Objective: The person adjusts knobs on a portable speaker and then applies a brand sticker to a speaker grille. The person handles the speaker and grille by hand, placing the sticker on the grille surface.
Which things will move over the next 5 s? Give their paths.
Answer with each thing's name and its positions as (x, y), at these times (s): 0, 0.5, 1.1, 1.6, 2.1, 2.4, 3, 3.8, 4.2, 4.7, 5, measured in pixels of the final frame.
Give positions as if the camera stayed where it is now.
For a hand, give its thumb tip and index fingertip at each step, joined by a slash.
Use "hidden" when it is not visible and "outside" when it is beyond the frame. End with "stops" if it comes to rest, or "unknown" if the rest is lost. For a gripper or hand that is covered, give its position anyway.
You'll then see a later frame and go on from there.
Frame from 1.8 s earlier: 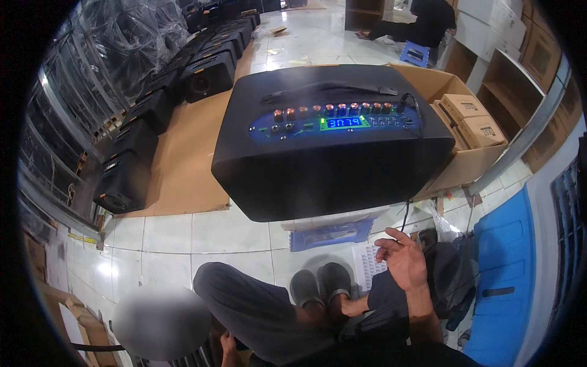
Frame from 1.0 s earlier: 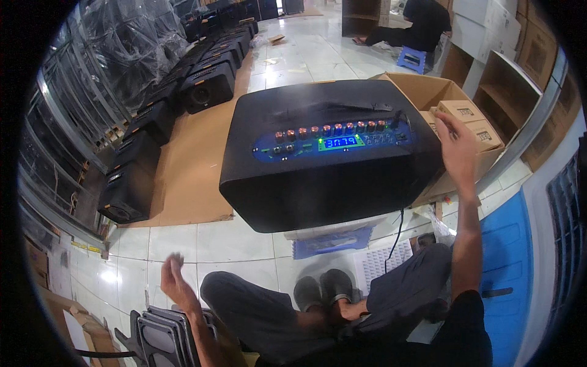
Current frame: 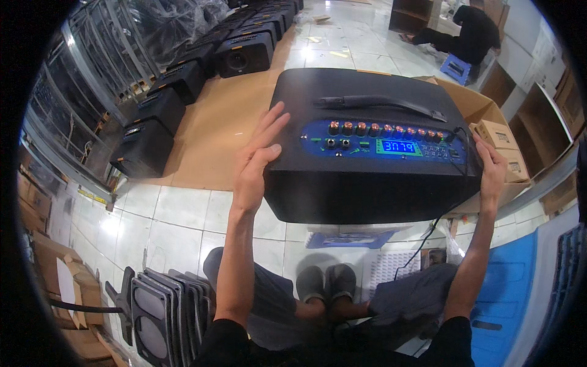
left hand: (272, 153)/(288, 119) (318, 138)/(323, 115) (324, 139)/(327, 106) (348, 130)/(344, 123) (357, 131)/(353, 123) (356, 131)/(352, 124) (358, 132)/(355, 121) (357, 132)/(353, 123) stops

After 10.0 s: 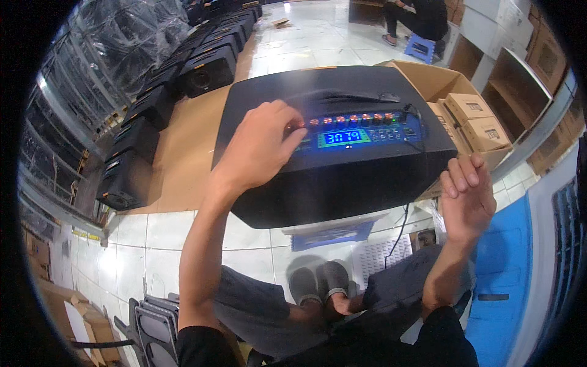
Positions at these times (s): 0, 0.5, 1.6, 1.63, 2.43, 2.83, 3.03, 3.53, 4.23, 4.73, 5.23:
left hand: (299, 132)/(294, 125) (303, 132)/(298, 124) (299, 180)/(273, 151) (299, 180)/(273, 152) (298, 179)/(271, 139) (298, 177)/(272, 146) (299, 177)/(272, 146) (298, 177)/(272, 145) (316, 190)/(292, 142) (314, 186)/(287, 142) (317, 183)/(282, 141)
right hand: (492, 165)/(477, 161) (453, 132)/(444, 123) (459, 142)/(447, 128) stops

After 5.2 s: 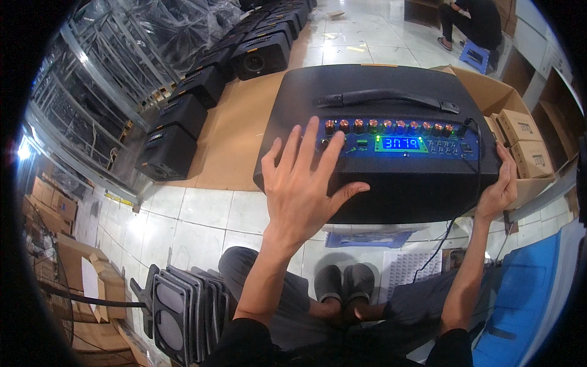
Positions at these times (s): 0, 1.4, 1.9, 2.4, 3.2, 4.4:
left hand: (367, 186)/(337, 137) (336, 146)/(327, 139) (318, 145)/(313, 140) (318, 147)/(317, 139) (314, 128)/(312, 116) (317, 137)/(330, 121)

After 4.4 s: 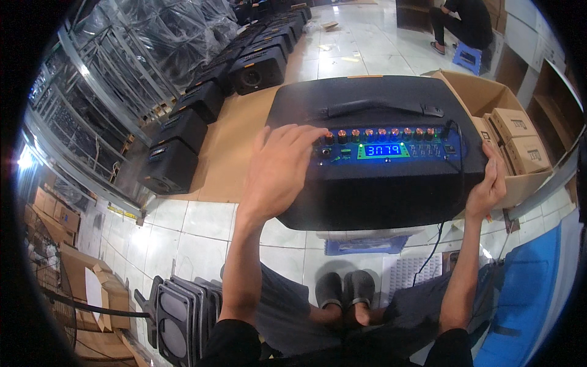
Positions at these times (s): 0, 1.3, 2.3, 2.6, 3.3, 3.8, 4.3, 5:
left hand: (305, 149)/(318, 133) (349, 138)/(352, 122) (353, 138)/(355, 128) (352, 126)/(355, 118) (338, 134)/(348, 117) (339, 134)/(348, 112) (346, 140)/(359, 114) (356, 145)/(360, 118)
right hand: (494, 161)/(486, 145) (495, 163)/(485, 147) (495, 163)/(486, 147) (496, 164)/(486, 148) (494, 171)/(485, 153) (493, 171)/(485, 153) (500, 171)/(490, 154) (497, 168)/(488, 151)

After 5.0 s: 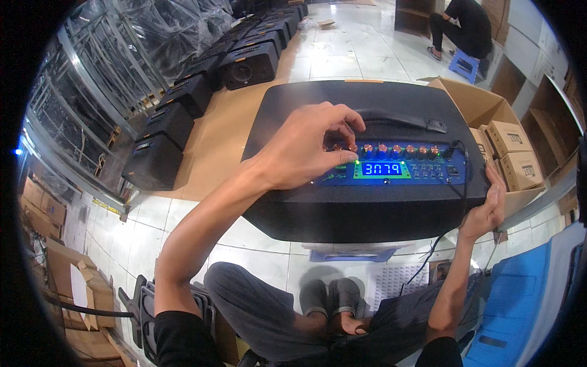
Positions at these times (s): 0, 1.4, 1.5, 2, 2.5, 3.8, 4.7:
left hand: (351, 159)/(358, 129) (368, 158)/(374, 136) (373, 158)/(382, 135) (383, 157)/(388, 140) (390, 155)/(390, 143) (415, 158)/(408, 147) (415, 158)/(412, 143)

